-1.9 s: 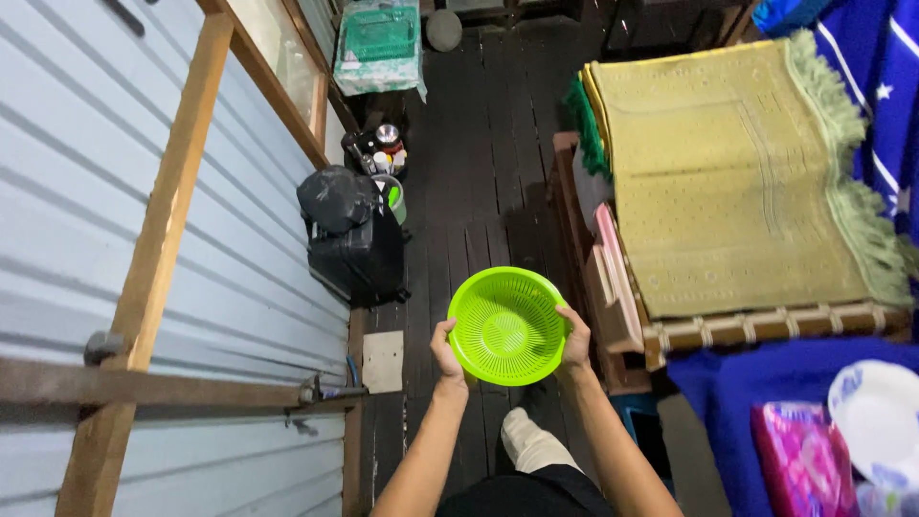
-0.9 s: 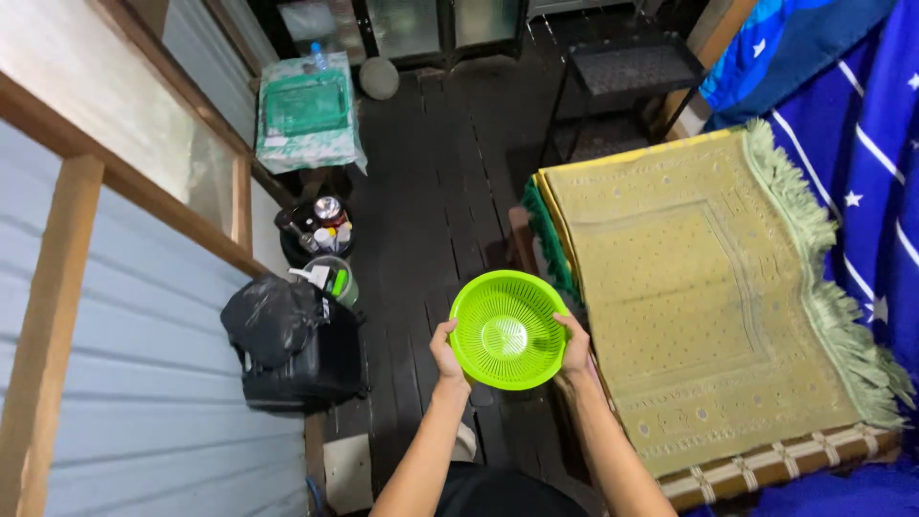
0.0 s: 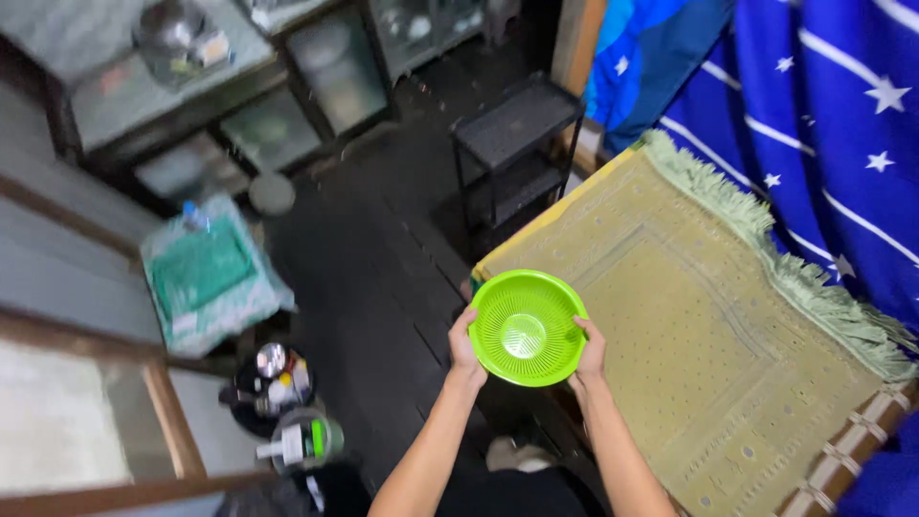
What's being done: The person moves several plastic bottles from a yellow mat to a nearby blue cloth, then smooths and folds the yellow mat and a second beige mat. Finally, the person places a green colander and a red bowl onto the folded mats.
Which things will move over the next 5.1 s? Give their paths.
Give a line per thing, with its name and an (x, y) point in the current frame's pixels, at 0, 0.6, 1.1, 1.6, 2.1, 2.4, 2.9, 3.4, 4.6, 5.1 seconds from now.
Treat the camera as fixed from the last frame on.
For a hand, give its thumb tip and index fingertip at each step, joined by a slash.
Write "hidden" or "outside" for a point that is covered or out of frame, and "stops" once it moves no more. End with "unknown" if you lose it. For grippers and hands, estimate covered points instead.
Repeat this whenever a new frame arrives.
green plastic colander: (527, 327) (538, 254) (537, 251) (555, 235) (588, 205) (595, 205) (596, 204) (598, 202) (637, 192) (637, 192)
left hand: (473, 310)/(490, 297) (497, 226)/(506, 220) (504, 206)/(511, 204) (526, 192)/(532, 190) (559, 157)/(569, 149) (568, 155)/(577, 143) (568, 154)/(577, 145) (562, 155)/(568, 149) (582, 240)/(597, 243) (670, 374)/(671, 396)
right hand: (579, 318)/(562, 312) (589, 262)/(581, 253) (577, 264)/(576, 259) (590, 248)/(592, 244) (627, 223)/(626, 218) (631, 223)/(631, 219) (634, 219)/(630, 213) (642, 222)/(636, 210) (634, 344)/(641, 339) (677, 492)/(685, 484)

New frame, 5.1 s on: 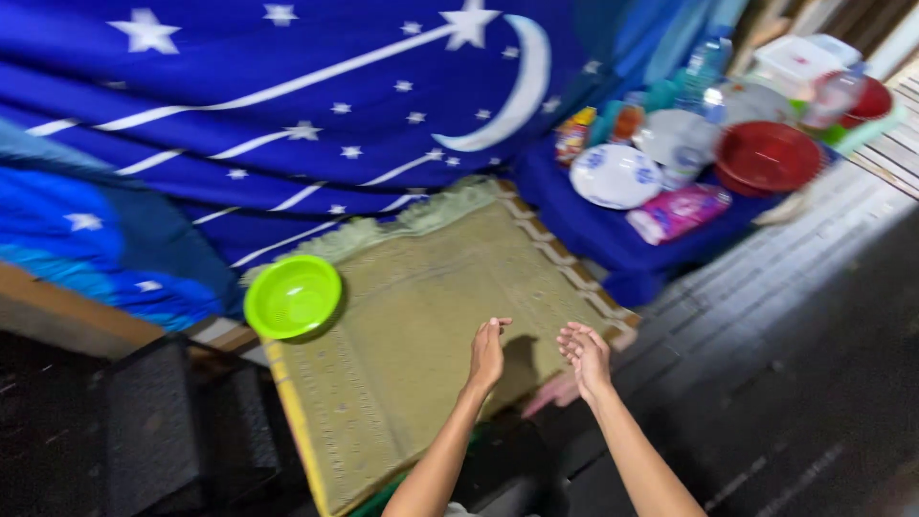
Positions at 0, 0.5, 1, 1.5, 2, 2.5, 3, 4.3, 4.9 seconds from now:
left hand: (492, 321)/(507, 323) (634, 306)/(646, 316) (745, 269)/(757, 286) (802, 208)/(813, 227) (858, 179)/(866, 198) (918, 143)/outside outside (894, 39)/(893, 49) (852, 51)/(844, 60)
right hand: (577, 334)/(570, 326) (730, 345)/(721, 335) (812, 328)/(804, 321) (863, 266)/(857, 260) outside/(909, 230) outside outside outside (908, 53)/(897, 55)

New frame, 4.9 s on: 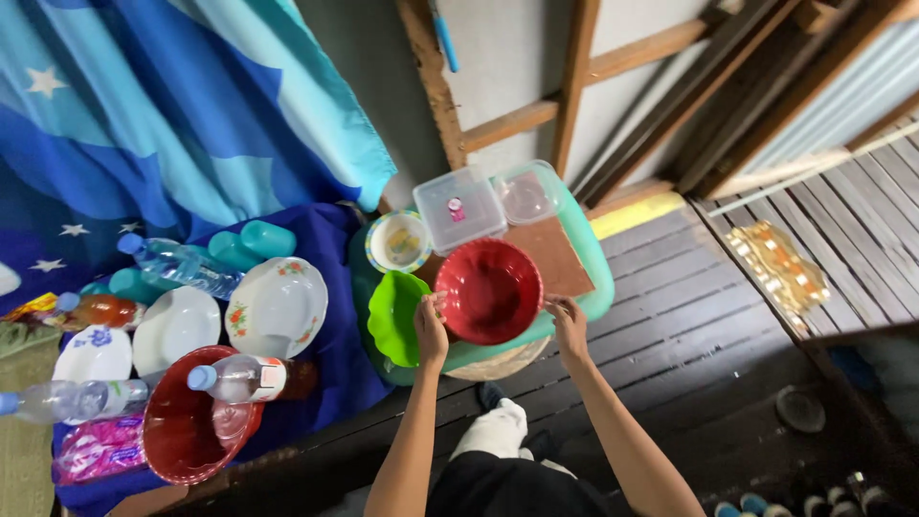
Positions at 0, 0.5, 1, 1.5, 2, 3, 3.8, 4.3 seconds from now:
red plastic bowl: (488, 292) (488, 292) (492, 297) (503, 297) (511, 293) (334, 451) outside outside
left hand: (425, 299)/(445, 295) (421, 284)/(430, 280) (442, 287)/(433, 271) (454, 278)/(450, 272) (444, 296)/(458, 284) outside outside outside
right hand: (553, 305)/(548, 299) (548, 274)/(545, 270) (540, 266)/(526, 273) (547, 261)/(528, 264) (553, 240)/(530, 248) (332, 370)/(304, 387) (175, 509)/outside outside

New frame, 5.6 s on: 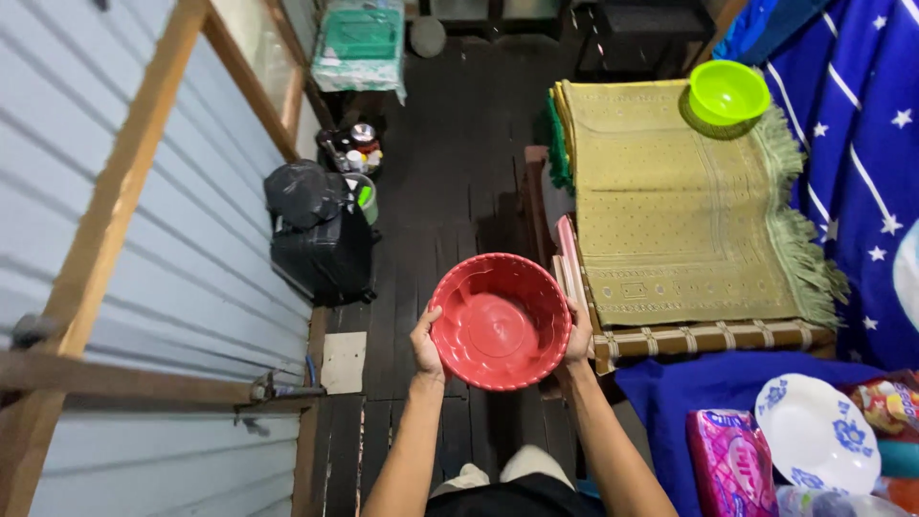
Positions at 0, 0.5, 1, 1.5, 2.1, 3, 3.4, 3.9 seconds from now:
red plastic bowl: (500, 322) (517, 216) (538, 149) (539, 109) (544, 57) (613, 56) (630, 62) (642, 60)
left hand: (434, 310)/(448, 291) (469, 189)/(480, 175) (499, 112)/(507, 106) (503, 68)/(512, 66) (521, 19)/(537, 21) (596, 32)/(607, 36) (601, 35)/(620, 30) (608, 51)/(622, 52)
right hand: (571, 300)/(544, 289) (581, 211)/(564, 202) (598, 158)/(585, 151) (599, 122)/(587, 117) (592, 78)/(586, 74) (629, 70)/(634, 82) (641, 97)/(645, 104) (656, 74)/(665, 84)

